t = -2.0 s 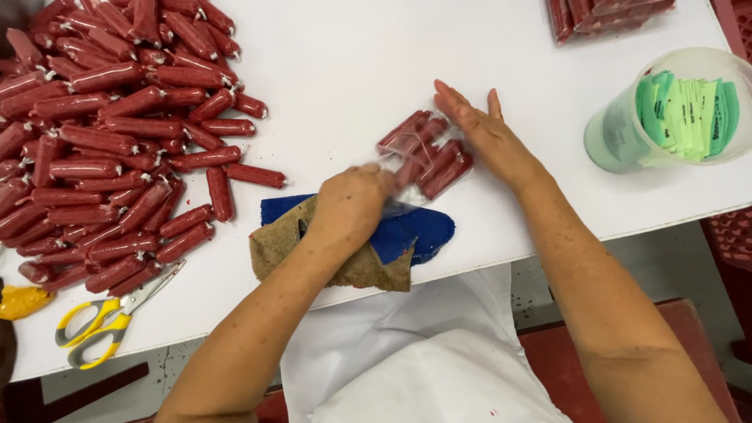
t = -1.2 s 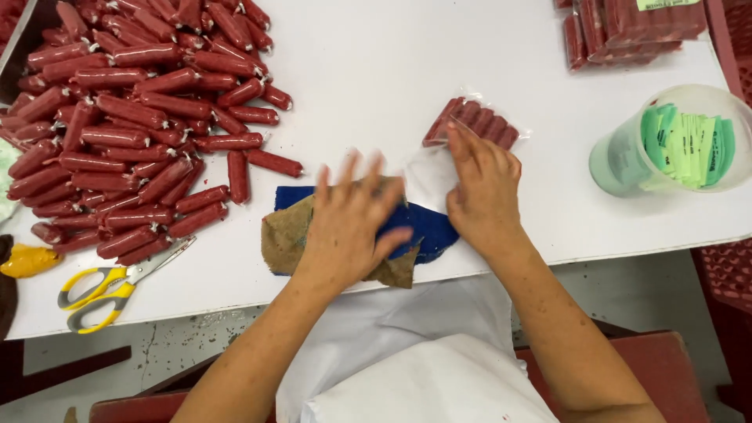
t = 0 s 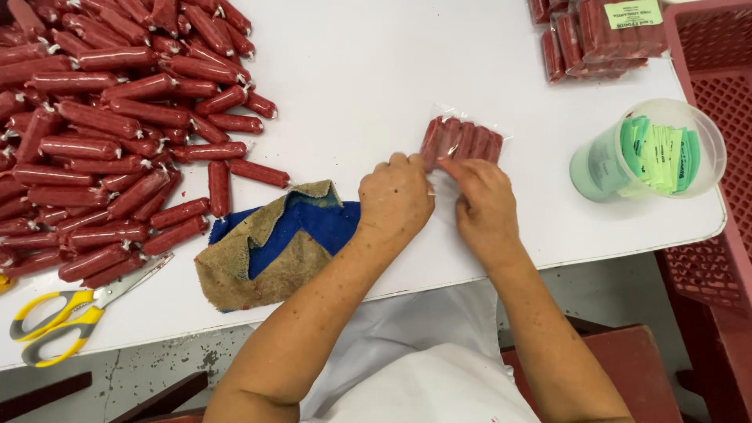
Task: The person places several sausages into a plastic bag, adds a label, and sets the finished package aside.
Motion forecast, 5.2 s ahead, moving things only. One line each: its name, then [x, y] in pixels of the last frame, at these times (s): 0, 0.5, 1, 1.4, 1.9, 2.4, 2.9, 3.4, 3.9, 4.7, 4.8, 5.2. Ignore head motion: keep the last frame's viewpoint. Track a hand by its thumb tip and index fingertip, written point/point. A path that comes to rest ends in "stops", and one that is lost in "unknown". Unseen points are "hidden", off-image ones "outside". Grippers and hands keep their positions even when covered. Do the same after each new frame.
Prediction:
clear bag filled with sausages: [461, 150] [455, 146] [455, 162] [462, 166] [443, 177] [438, 186] [453, 184] stops
light green paper label: hidden hidden hidden hidden hidden hidden hidden hidden [680, 156] [459, 224] [390, 177] [410, 184]
left hand: [422, 184]/[411, 174] [404, 193]/[397, 202] [435, 174]/[438, 149] [457, 192]/[452, 149] [379, 200]/[374, 196] [389, 212]/[358, 150] [337, 246]/[310, 198] [333, 247]/[311, 204] [335, 247]/[312, 206] [439, 222]/[435, 215] [381, 185]/[377, 182] [395, 184]/[393, 182]
right hand: [460, 193]/[440, 161] [429, 155]/[425, 143] [470, 223]/[470, 214] [449, 230]/[454, 221] [481, 171]/[479, 145] [447, 219]/[462, 156] [688, 175]/[690, 158] [632, 167]/[641, 158] [665, 170]/[679, 140] [478, 241]/[505, 182] [467, 240]/[506, 156] [460, 236]/[476, 145]

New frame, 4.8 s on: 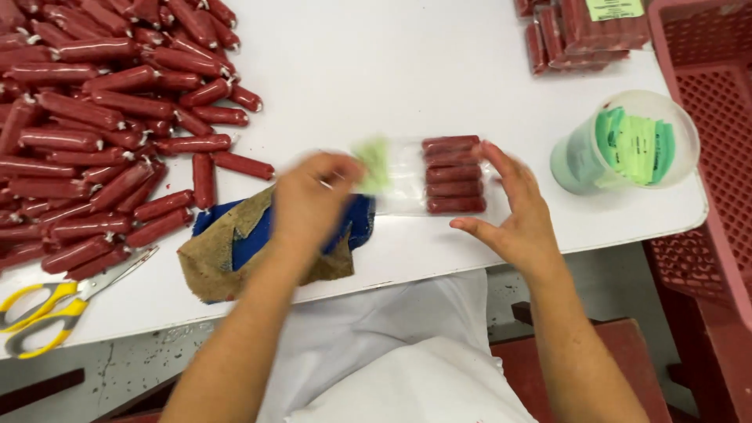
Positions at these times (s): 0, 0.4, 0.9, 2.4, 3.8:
clear bag filled with sausages: [435, 175] [435, 174] [444, 172] [428, 180] [425, 216]
light green paper label: [372, 166] [395, 174] [419, 171] [440, 192] hidden
left hand: [364, 174]/[360, 171] [380, 174]/[379, 173] [408, 170]/[403, 171] [392, 221]/[379, 205] [416, 236]/[419, 201]
right hand: [447, 228]/[485, 144] [442, 225]/[459, 134] [444, 226]/[457, 136] [440, 130]/[444, 137] [438, 233]/[478, 160]

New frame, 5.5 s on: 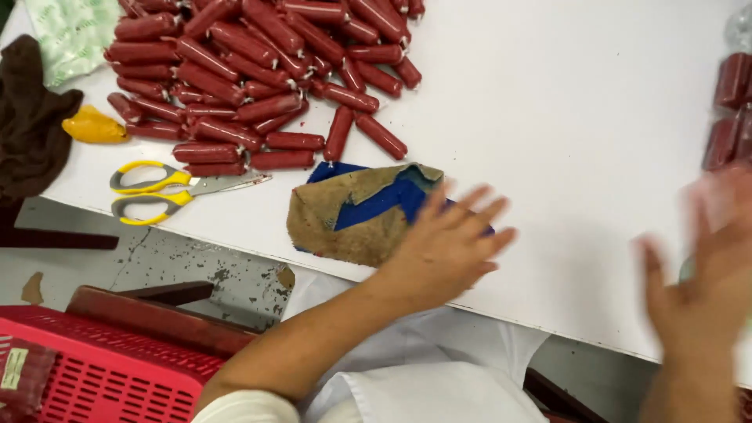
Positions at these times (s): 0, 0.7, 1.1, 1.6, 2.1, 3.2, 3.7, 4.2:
blue and tan cloth: [367, 211] [451, 207] [540, 207] [527, 199] [527, 199] [546, 197] [562, 108] [532, 108]
clear plastic bag: hidden hidden hidden hidden [97, 53] [624, 296] [673, 282] [571, 254]
left hand: [485, 260]/[506, 230] [473, 232]/[485, 210] [525, 225]/[543, 179] [88, 75]/[96, 70] [86, 52]/[75, 53] [501, 258]/[538, 220] [540, 142]/[542, 99] [537, 260]/[526, 264]

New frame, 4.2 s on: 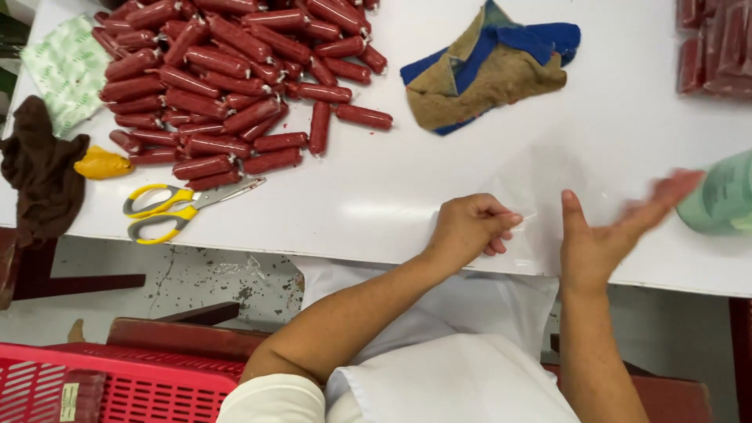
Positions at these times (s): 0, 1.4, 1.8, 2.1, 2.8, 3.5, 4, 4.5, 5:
clear plastic bag: [550, 206] [553, 189] [553, 186] [544, 191] [551, 189] [549, 193] [548, 191] [546, 189] [552, 189]
red wrapped sausage: [363, 116] [363, 116] [363, 116] [438, 199] [436, 202] stops
red wrapped sausage: [322, 93] hidden [431, 177] [436, 178] [435, 185] [433, 186] [410, 176] stops
left hand: [519, 218]/[510, 224] [350, 101]/[366, 91] [405, 162]/[406, 157] [442, 212]/[448, 164] [426, 185]/[431, 162] [422, 191]/[424, 170] [397, 176]/[421, 161] [363, 82]/[377, 62] [363, 84]/[379, 71]
right hand: [560, 191]/[676, 176] [518, 231]/[499, 213] [510, 229]/[498, 216] [495, 230]/[497, 216] [499, 225]/[498, 214] [498, 225]/[497, 215] [499, 226]/[493, 213] stops

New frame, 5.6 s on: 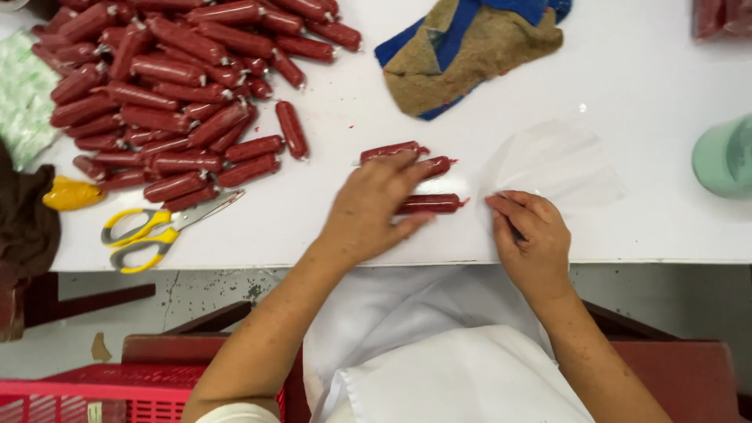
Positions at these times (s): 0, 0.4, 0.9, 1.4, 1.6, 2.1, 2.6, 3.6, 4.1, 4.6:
red wrapped sausage: [428, 204] [428, 226] [428, 226] [428, 226] [428, 226] [442, 237] [424, 210] [426, 252] stops
red wrapped sausage: [425, 169] [418, 202] [423, 201] [423, 201] [423, 201] [433, 189] [434, 185] [454, 241] [440, 209] [440, 209]
red wrapped sausage: [291, 129] [291, 129] [413, 199] [430, 213] [430, 213] [440, 197] [434, 186] [430, 210] [423, 175] [413, 160]
red wrapped sausage: [305, 48] [305, 48] [305, 48] [365, 115] [391, 143] [458, 219] [440, 195] [430, 205] [421, 159] [374, 128]
left hand: [426, 208]/[427, 165] [398, 202]/[386, 157] [414, 208]/[426, 175] [319, 57]/[318, 52] [328, 65]/[329, 53] [447, 242]/[466, 227] [419, 214]/[437, 207] [415, 218]/[432, 189] [430, 199]/[436, 167] [375, 151]/[388, 122]

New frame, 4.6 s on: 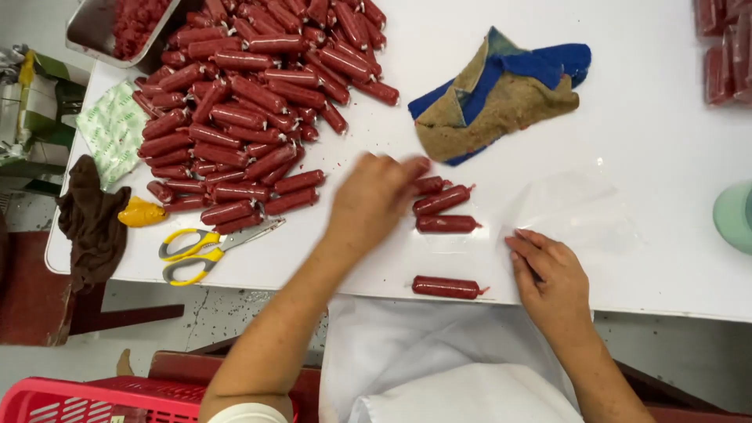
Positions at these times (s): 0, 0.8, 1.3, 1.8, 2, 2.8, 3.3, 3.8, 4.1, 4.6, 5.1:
clear plastic bag: [572, 214] [573, 214] [578, 214] [577, 216] [549, 224] [543, 238] [511, 246] [491, 236] [496, 243] [477, 239] [477, 233]
red wrapped sausage: [447, 287] [447, 287] [447, 287] [485, 341] [518, 313] [477, 279] [511, 264] [528, 250] [525, 268] [520, 264] [520, 264]
red wrapped sausage: [445, 223] [445, 223] [456, 251] [461, 315] [487, 282] [465, 272] [510, 254] [523, 243] [529, 256] [521, 244] [517, 246]
red wrapped sausage: [442, 200] [447, 206] [450, 231] [492, 322] [524, 293] [479, 260] [506, 242] [514, 226] [498, 234] [497, 225] [497, 224]
red wrapped sausage: [409, 170] [460, 191] [456, 221] [475, 295] [502, 271] [474, 254] [503, 232] [508, 210] [499, 219] [494, 208] [491, 208]
red wrapped sausage: [421, 186] [421, 186] [421, 186] [421, 186] [421, 186] [421, 186] [421, 186] [421, 186] [421, 186] [421, 186] [379, 253]
left hand: [408, 190]/[421, 166] [426, 210]/[446, 192] [454, 259]/[472, 238] [482, 344]/[499, 288] [505, 317]/[513, 267] [496, 296]/[491, 228] [481, 295]/[489, 231] [489, 277]/[484, 224] [505, 285]/[500, 258] [397, 262]/[415, 258] [379, 268]/[373, 243]
right hand: [516, 254]/[511, 242] [518, 248]/[514, 240] [516, 251]/[514, 241] [551, 267]/[539, 230] [521, 291]/[514, 255] [493, 289]/[481, 246] [475, 305]/[462, 254] [547, 232]/[550, 209] [550, 232]/[545, 217] [534, 236]/[522, 214] [536, 238]/[519, 208]

